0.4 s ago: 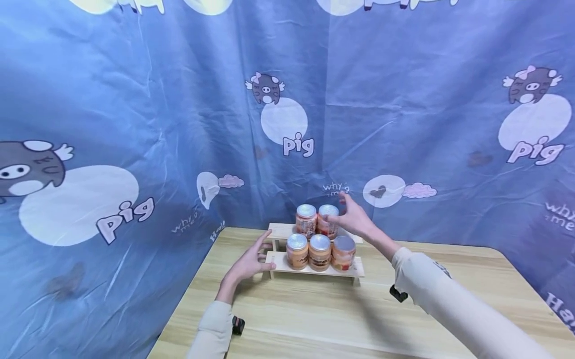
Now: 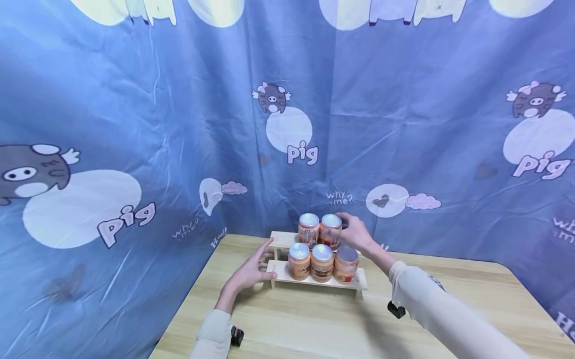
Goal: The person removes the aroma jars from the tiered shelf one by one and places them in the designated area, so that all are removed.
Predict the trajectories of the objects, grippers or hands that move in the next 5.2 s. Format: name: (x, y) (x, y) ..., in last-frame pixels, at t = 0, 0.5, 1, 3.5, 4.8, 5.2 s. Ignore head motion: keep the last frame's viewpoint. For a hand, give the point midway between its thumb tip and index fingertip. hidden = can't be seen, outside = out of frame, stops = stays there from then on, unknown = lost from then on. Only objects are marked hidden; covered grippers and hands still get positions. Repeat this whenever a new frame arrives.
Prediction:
orange aroma jar with red label: (331, 230) (335, 230) (365, 226) (488, 273) stops
right hand: (337, 223) (341, 223) (373, 218) (494, 242) (355, 232) (322, 232)

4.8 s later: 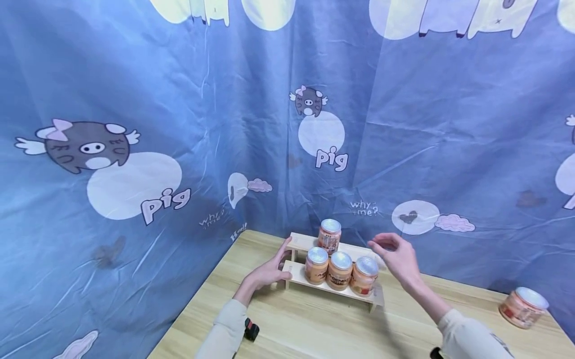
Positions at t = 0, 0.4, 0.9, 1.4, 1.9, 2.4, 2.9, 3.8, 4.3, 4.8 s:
orange aroma jar with patterned label: (329, 235) (329, 235) (329, 234) (330, 234) (358, 232) (397, 244) (436, 258) (488, 296) stops
right hand: (379, 243) (344, 240) (335, 239) (337, 236) (366, 235) (406, 245) (447, 260) (505, 296) (500, 300) (503, 288)

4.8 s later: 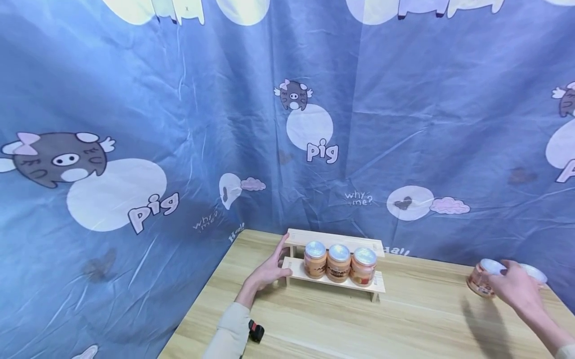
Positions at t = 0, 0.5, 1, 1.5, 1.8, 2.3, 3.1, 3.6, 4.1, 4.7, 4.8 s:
orange aroma jar with red patch: (363, 267) (363, 267) (363, 267) (364, 267) (364, 268) (367, 264) (411, 250) (433, 258) (449, 267) (456, 272) (456, 273)
right hand: (502, 269) (430, 268) (384, 265) (371, 267) (374, 267) (379, 262) (426, 251) (450, 259) (467, 268) (470, 273) (471, 273)

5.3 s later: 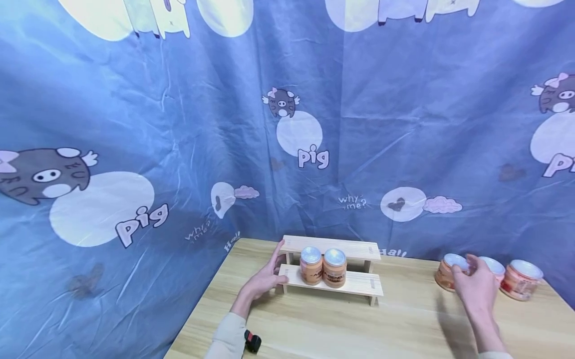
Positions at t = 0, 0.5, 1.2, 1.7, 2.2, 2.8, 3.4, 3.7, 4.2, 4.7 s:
orange aroma jar with dark lettering: (334, 268) (334, 268) (334, 268) (336, 267) (336, 267) (347, 264) (387, 262) (404, 259) (411, 265) (417, 268)
right hand: (471, 264) (417, 250) (359, 268) (343, 270) (342, 270) (356, 266) (398, 264) (416, 263) (424, 268) (429, 271)

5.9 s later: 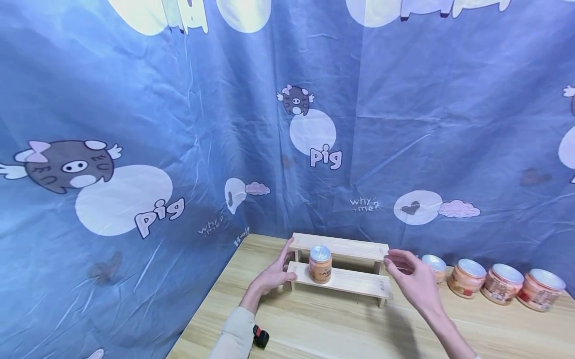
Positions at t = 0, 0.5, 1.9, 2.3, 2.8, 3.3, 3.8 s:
orange aroma jar with small lettering: (320, 264) (320, 264) (329, 266) (359, 265) (402, 265) (408, 268) hidden
right hand: (393, 259) (343, 269) (338, 269) (370, 270) (412, 271) (421, 275) unknown

